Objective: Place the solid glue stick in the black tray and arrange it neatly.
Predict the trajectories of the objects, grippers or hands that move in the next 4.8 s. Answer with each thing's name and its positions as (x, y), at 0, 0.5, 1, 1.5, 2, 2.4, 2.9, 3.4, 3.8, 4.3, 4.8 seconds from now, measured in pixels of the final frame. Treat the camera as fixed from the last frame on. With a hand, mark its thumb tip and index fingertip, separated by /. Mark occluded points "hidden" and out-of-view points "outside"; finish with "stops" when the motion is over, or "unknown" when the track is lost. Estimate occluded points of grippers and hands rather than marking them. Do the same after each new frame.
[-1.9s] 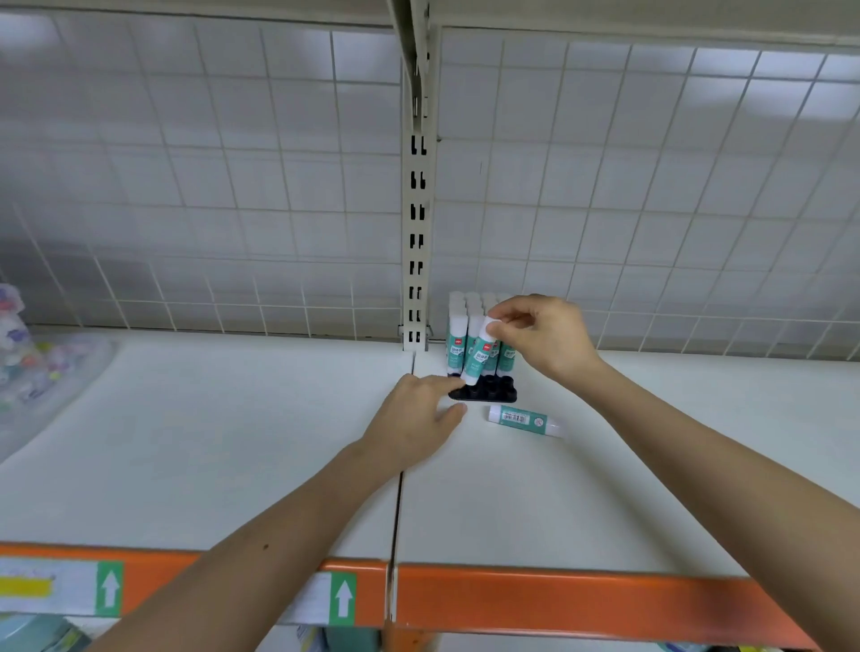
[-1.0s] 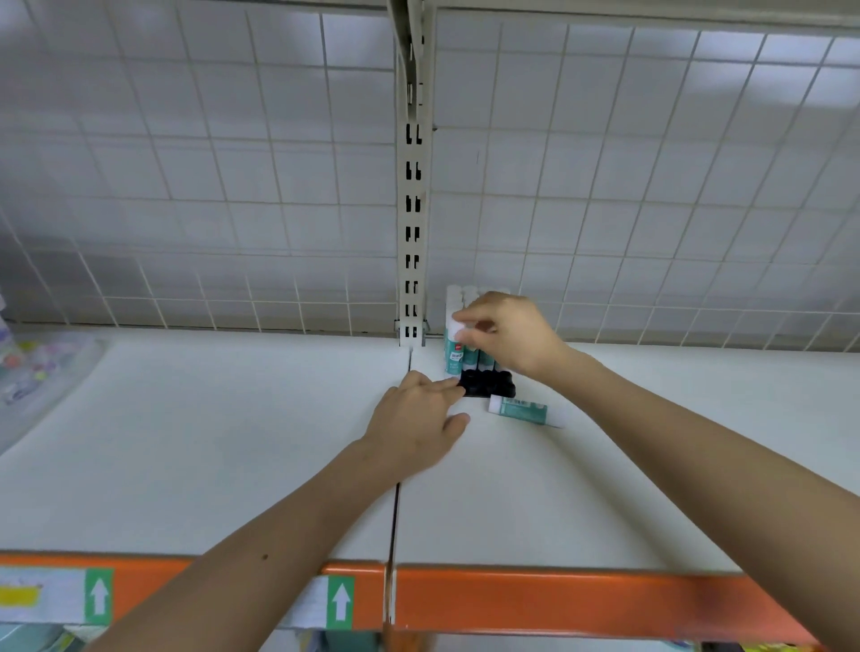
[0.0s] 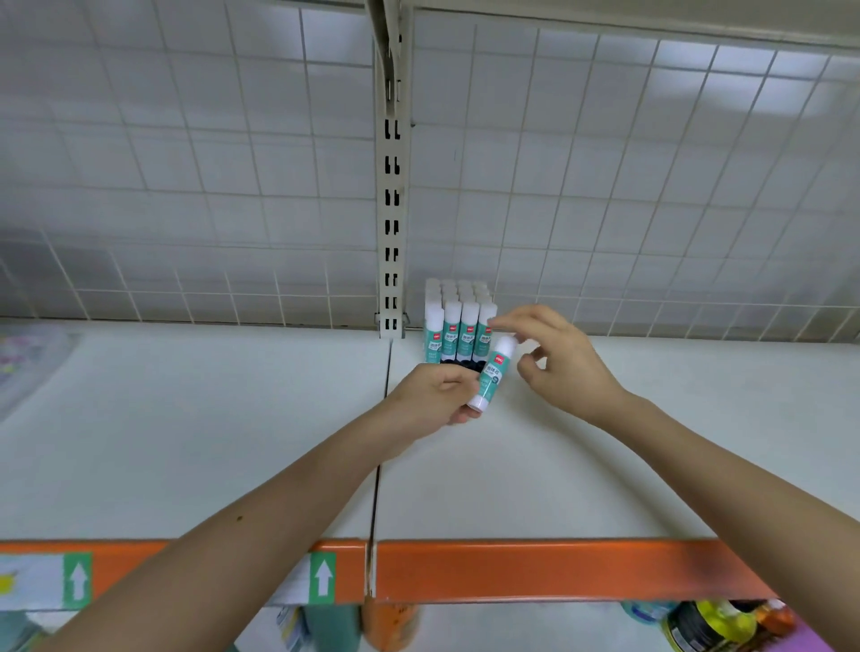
white and teal glue stick: (492, 372) (464, 351) (449, 339) (451, 331) stops
left hand: (480, 390)/(491, 388) (442, 365)/(452, 351) (439, 379)/(443, 365) (453, 384)/(455, 363) (682, 388)/(676, 362) outside outside outside outside outside outside
right hand: (529, 352)/(490, 322) (480, 315)/(474, 314) (454, 311)/(454, 319) (475, 329)/(464, 306) (722, 377)/(706, 372) outside outside outside outside outside outside

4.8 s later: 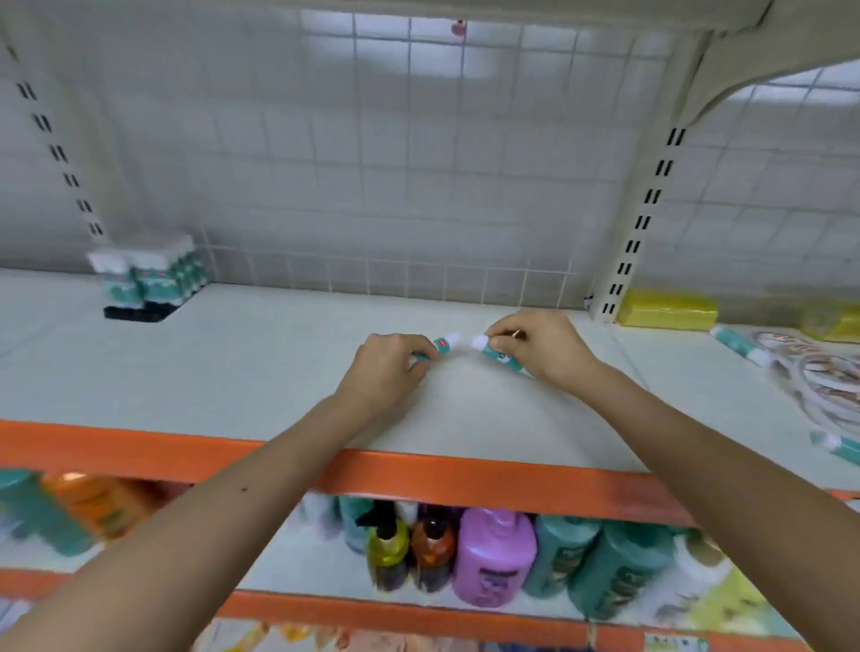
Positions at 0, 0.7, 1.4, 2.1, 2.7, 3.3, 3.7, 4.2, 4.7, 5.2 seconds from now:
white and teal glue stick: (437, 347) (77, 355) (83, 320) (52, 315) (52, 315) (92, 323) (83, 284) (125, 276) (132, 276) (141, 280)
white and teal glue stick: (500, 354) (155, 332) (133, 290) (106, 264) (109, 277) (117, 272) stops
left hand: (420, 358)/(435, 352) (55, 372)/(85, 360) (85, 321)/(97, 333) (83, 260)/(104, 265) (91, 311)/(120, 322) (115, 325)/(129, 326) (114, 279)/(114, 280) (112, 307)/(126, 309) (115, 317)/(140, 306) (109, 322)/(137, 305)
right hand: (488, 339)/(483, 340) (146, 320)/(153, 322) (128, 274)/(131, 274) (138, 250)/(147, 246) (113, 253)/(123, 254) (126, 261)/(129, 241) (118, 267)/(113, 261) (135, 256)/(144, 245) (138, 262)/(144, 248) (139, 271)/(152, 247)

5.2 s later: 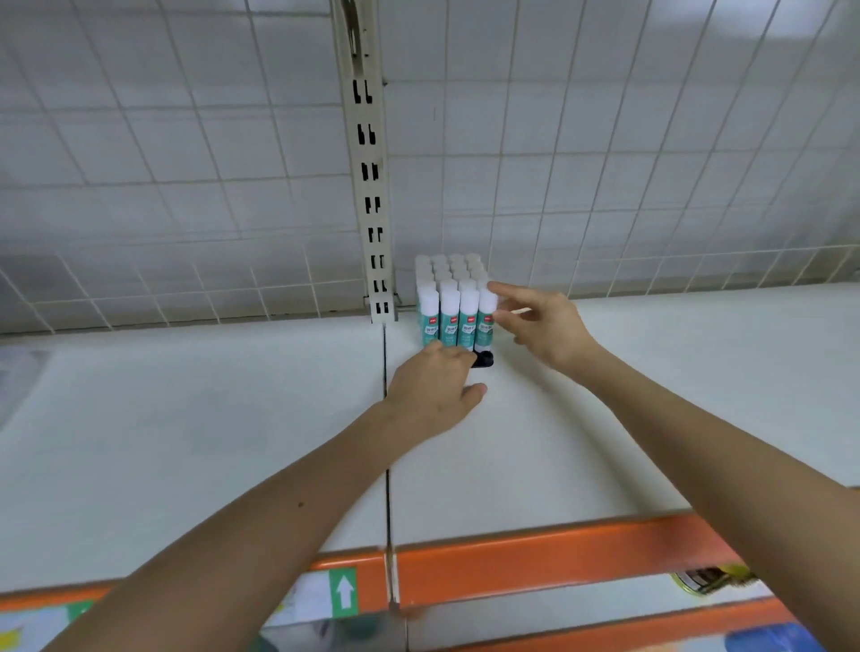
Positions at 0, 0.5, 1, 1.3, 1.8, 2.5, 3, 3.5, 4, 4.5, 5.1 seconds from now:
white and teal glue stick: hidden hidden outside outside outside outside outside outside outside (705, 393) (530, 338)
white and teal glue stick: hidden outside outside outside outside outside outside outside (763, 374) (540, 416) (485, 395)
left hand: (483, 375)/(476, 349) (663, 364)/(642, 329) outside outside outside outside outside outside (809, 381)/(789, 369) (584, 419)/(556, 410) (511, 365)/(480, 331)
right hand: (493, 309)/(487, 277) (708, 360)/(698, 321) outside outside outside outside outside outside outside (664, 379)/(642, 372) (503, 333)/(508, 327)

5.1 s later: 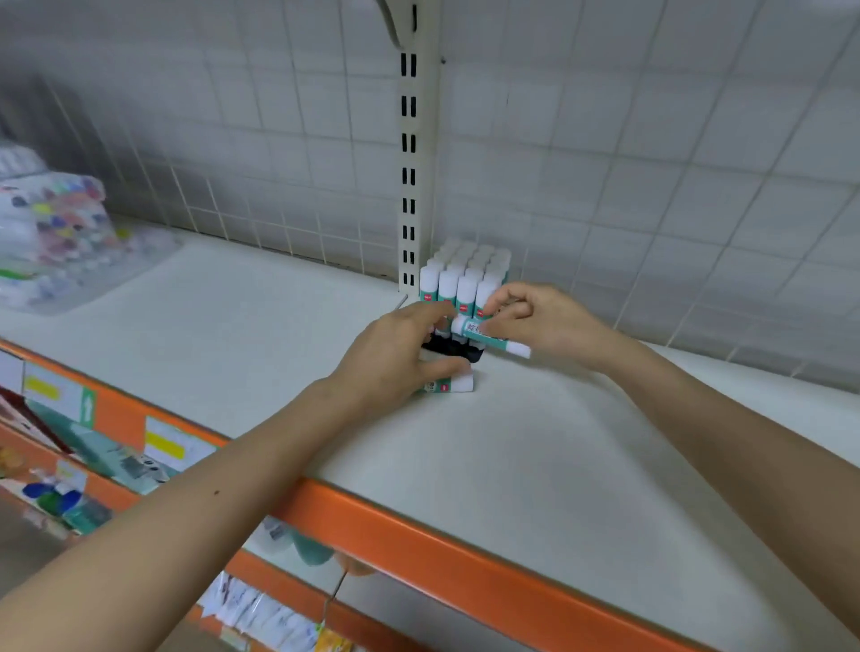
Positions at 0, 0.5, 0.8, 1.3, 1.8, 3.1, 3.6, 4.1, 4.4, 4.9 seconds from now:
white and teal glue stick: (490, 336) (465, 329) (468, 308) (436, 299) (428, 299) (420, 304) stops
white and teal glue stick: (446, 383) (440, 372) (440, 372) (440, 372) (440, 372) (440, 372) (450, 332) (442, 307) stops
left hand: (470, 359)/(460, 318) (444, 333)/(437, 324) (448, 331)/(441, 345) (444, 321)/(448, 304) (399, 289)/(416, 279) (410, 314)/(429, 313) (433, 349)/(437, 342) (389, 289)/(408, 286) (395, 301)/(426, 266) (401, 319)/(423, 263)
right hand: (477, 326)/(485, 322) (475, 311)/(466, 309) (486, 284)/(481, 266) (430, 250)/(455, 257) (434, 268)/(441, 264) (465, 369)/(469, 345) (454, 325)/(456, 299) (443, 278)/(448, 268) (438, 284)/(439, 280) (453, 302)/(440, 281)

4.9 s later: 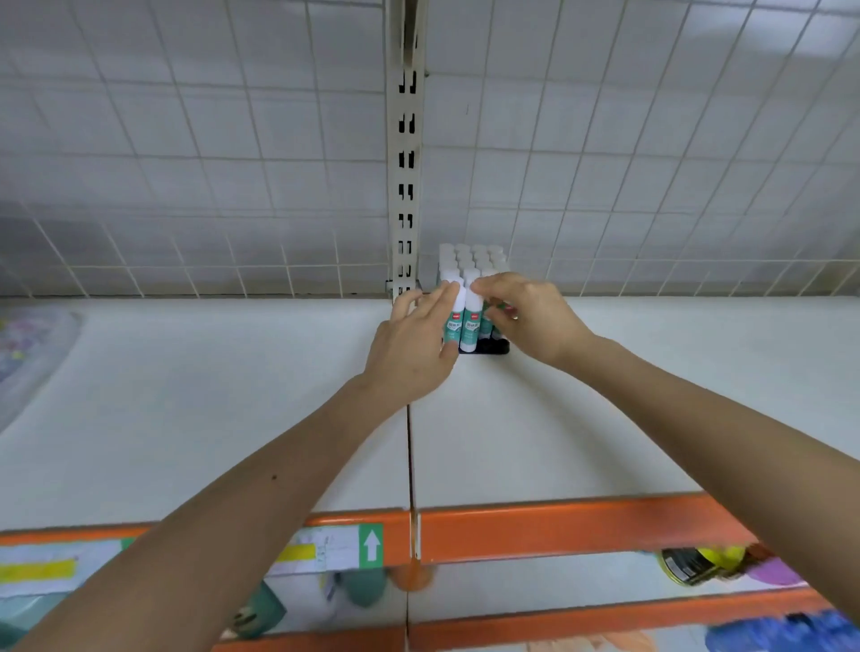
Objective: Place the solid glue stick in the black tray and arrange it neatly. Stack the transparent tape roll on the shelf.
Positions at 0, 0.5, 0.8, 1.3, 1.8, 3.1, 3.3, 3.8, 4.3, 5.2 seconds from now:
thin white tape roll: hidden hidden outside outside outside outside outside (757, 305) (665, 299) (600, 309)
thin white tape roll: hidden hidden hidden outside outside outside (817, 326) (654, 315) (598, 310) (595, 320)
left hand: (450, 335)/(454, 276) (619, 356)/(620, 292) outside outside outside outside (808, 334)/(813, 324) (646, 327)/(653, 316) (577, 323)/(595, 313) (588, 331)/(562, 296)
right hand: (497, 306)/(472, 289) (635, 344)/(630, 293) outside outside outside outside outside (760, 329)/(769, 340) (675, 320)/(688, 331) (608, 333)/(605, 284)

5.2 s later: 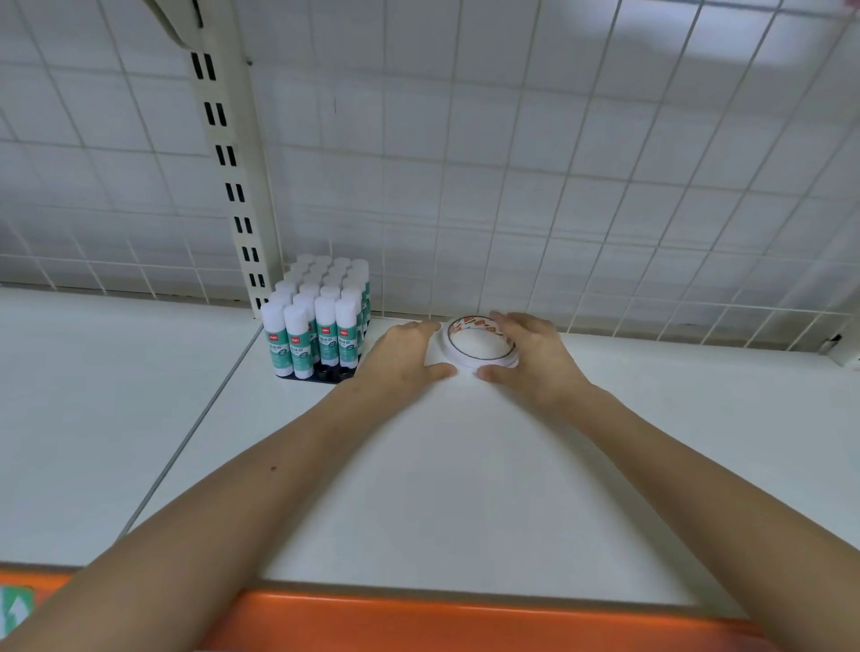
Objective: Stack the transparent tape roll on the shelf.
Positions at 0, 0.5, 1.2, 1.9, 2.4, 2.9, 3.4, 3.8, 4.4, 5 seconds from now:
thin white tape roll: outside outside outside outside outside outside (730, 423) (533, 372) (496, 343) (489, 345)
thin white tape roll: outside outside outside outside outside outside (785, 424) (622, 387) (561, 330) (487, 333)
left hand: (453, 365)/(439, 322) (471, 366)/(457, 329) (813, 431)/(782, 358) outside outside outside (718, 453)/(709, 430) (508, 408)/(531, 378) (486, 369)/(484, 342) (489, 372)/(445, 299)
right hand: (476, 369)/(488, 312) (481, 368)/(498, 329) (848, 443)/outside outside outside outside (817, 451)/(790, 445) (645, 407)/(630, 409) (578, 348)/(561, 342) (500, 359)/(519, 310)

